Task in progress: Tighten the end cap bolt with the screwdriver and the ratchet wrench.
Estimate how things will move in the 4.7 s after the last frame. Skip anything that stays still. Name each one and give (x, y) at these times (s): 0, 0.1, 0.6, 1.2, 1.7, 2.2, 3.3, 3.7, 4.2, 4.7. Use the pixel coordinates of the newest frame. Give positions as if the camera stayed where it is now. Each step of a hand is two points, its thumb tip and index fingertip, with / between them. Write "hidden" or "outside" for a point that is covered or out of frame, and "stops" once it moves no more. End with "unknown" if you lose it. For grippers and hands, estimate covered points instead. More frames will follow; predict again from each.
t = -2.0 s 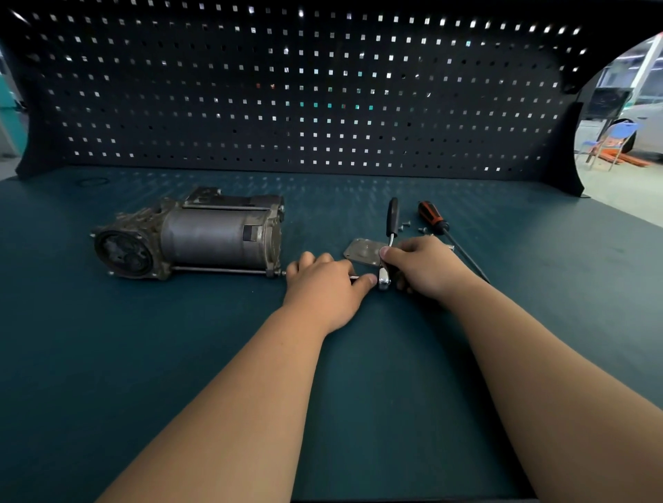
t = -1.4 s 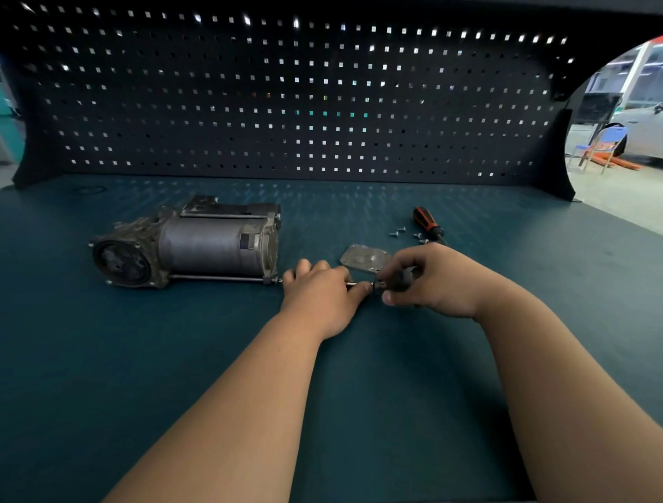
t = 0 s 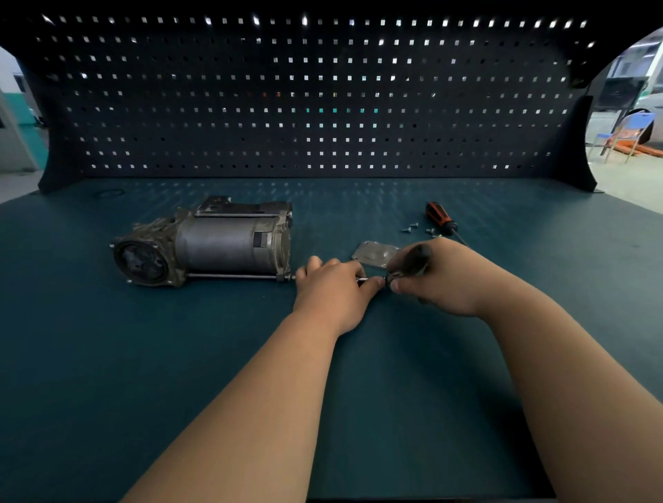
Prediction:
ratchet wrench with black handle and extension bar: (404, 269) (405, 253) (393, 252) (405, 280) (397, 234) (399, 238) (395, 248) (405, 270) (401, 240) (395, 249)
right hand: (389, 283)/(392, 280) (389, 269)/(393, 273) (385, 250)/(399, 275) (395, 294)/(395, 280) (383, 254)/(390, 267) (384, 261)/(391, 267) (382, 257)/(393, 275) (387, 287)/(393, 276) (386, 258)/(392, 264) (384, 251)/(395, 274)

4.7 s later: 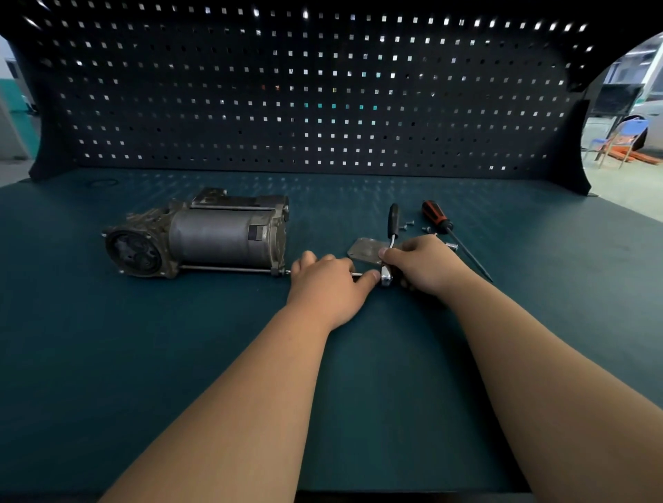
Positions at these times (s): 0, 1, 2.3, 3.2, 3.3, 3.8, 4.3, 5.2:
ratchet wrench with black handle and extension bar: (391, 246) (391, 242) (389, 246) (394, 232) (391, 239) (398, 237) (396, 236) (401, 256)
right hand: (380, 247)/(390, 271) (380, 246)/(389, 267) (381, 250)/(389, 268) (384, 246)/(386, 249) (381, 247)/(383, 263) (384, 248)/(386, 252) (383, 244)/(390, 259) (385, 273)/(390, 269)

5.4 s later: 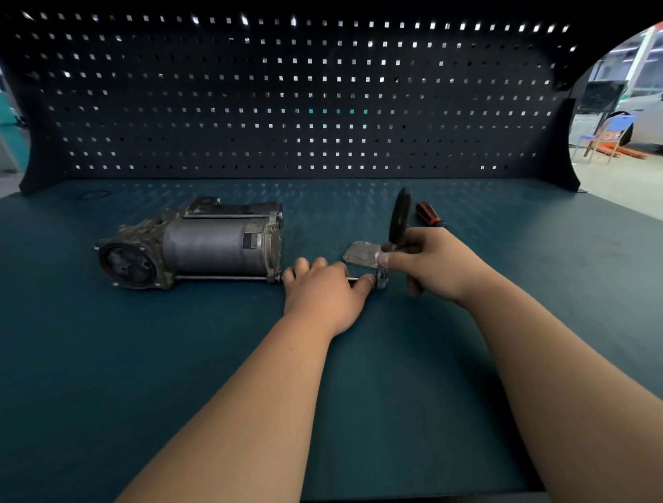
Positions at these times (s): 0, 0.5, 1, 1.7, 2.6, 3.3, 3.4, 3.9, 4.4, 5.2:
ratchet wrench with black handle and extension bar: (393, 247) (387, 242) (395, 257) (386, 247) (385, 237) (395, 263) (397, 269) (386, 241) (395, 253) (387, 246)
right hand: (379, 257)/(384, 256) (376, 244)/(384, 265) (377, 271)/(378, 271) (373, 252)/(382, 275) (377, 243)/(380, 263) (380, 277)/(383, 276) (383, 285)/(384, 279) (376, 241)/(390, 266) (380, 269)/(386, 272) (379, 241)/(389, 269)

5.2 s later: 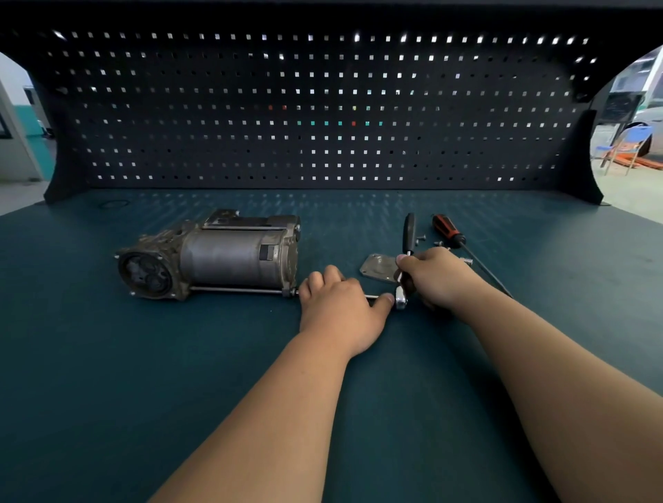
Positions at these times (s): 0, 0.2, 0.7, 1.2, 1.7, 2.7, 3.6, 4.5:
ratchet wrench with black handle and extension bar: (406, 259) (407, 256) (415, 267) (404, 258) (415, 268) (415, 279) (409, 259) (404, 261)
left hand: (389, 289)/(354, 291) (388, 292)/(353, 293) (388, 290)/(353, 292) (387, 289)/(353, 293) (390, 289)/(356, 295) (391, 294)/(366, 300) (390, 298)/(365, 299) (391, 296)/(357, 300)
right hand: (398, 254)/(409, 283) (397, 259)/(407, 284) (398, 282)/(397, 282) (395, 254)/(400, 286) (396, 288)/(394, 285) (401, 298)/(400, 293) (400, 270)/(403, 277) (396, 255)/(400, 278)

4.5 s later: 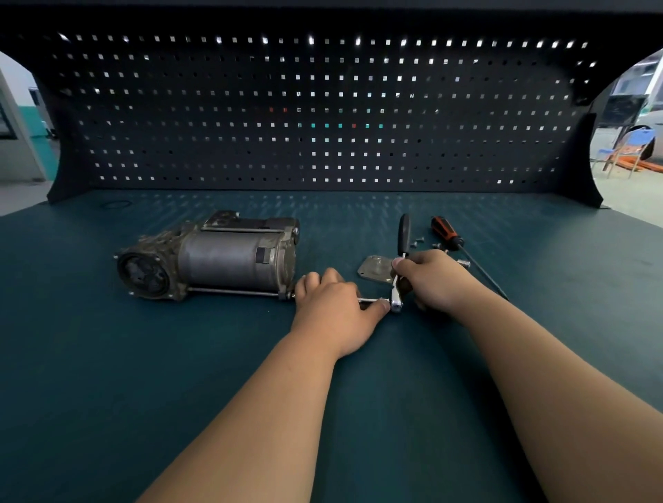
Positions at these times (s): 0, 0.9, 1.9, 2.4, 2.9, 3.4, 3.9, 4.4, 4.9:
ratchet wrench with black handle and extension bar: (401, 262) (409, 259) (408, 286) (402, 268) (403, 262) (407, 282) (406, 261) stops
left hand: (388, 297)/(355, 301) (389, 300)/(356, 303) (381, 294)/(357, 306) (376, 294)/(359, 307) (380, 295)/(360, 310) stops
right hand: (393, 257)/(397, 280) (397, 258)/(400, 282) (392, 301)/(394, 298) (393, 261)/(402, 292) (394, 259)/(403, 286) (390, 302)/(391, 298) (391, 260)/(401, 291) (391, 262)/(404, 293) (389, 275)/(401, 295)

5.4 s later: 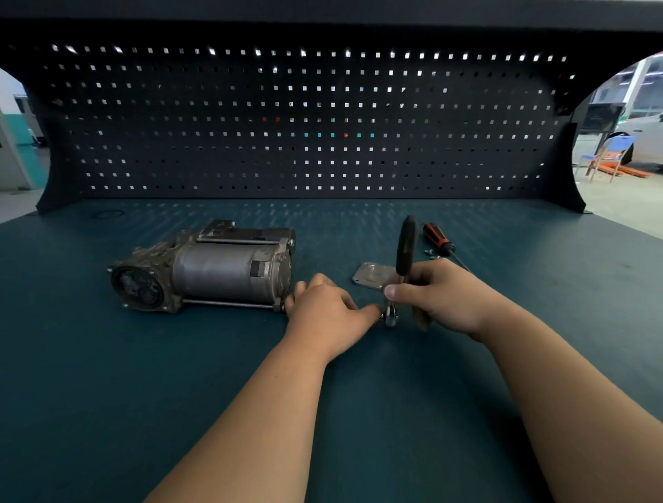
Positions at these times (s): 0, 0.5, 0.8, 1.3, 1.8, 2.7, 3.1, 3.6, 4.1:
ratchet wrench with black handle and extension bar: (400, 277) (399, 274) (399, 271) (403, 291) (403, 280) (405, 296) (403, 274) (397, 265) (402, 299)
right hand: (383, 291)/(389, 299) (386, 268)/(394, 297) (387, 270)/(399, 296) (383, 307)/(379, 303) (388, 293)/(389, 296) (386, 322)/(376, 308) (384, 299)/(386, 306) (381, 278)/(388, 307) (381, 319)/(377, 302)

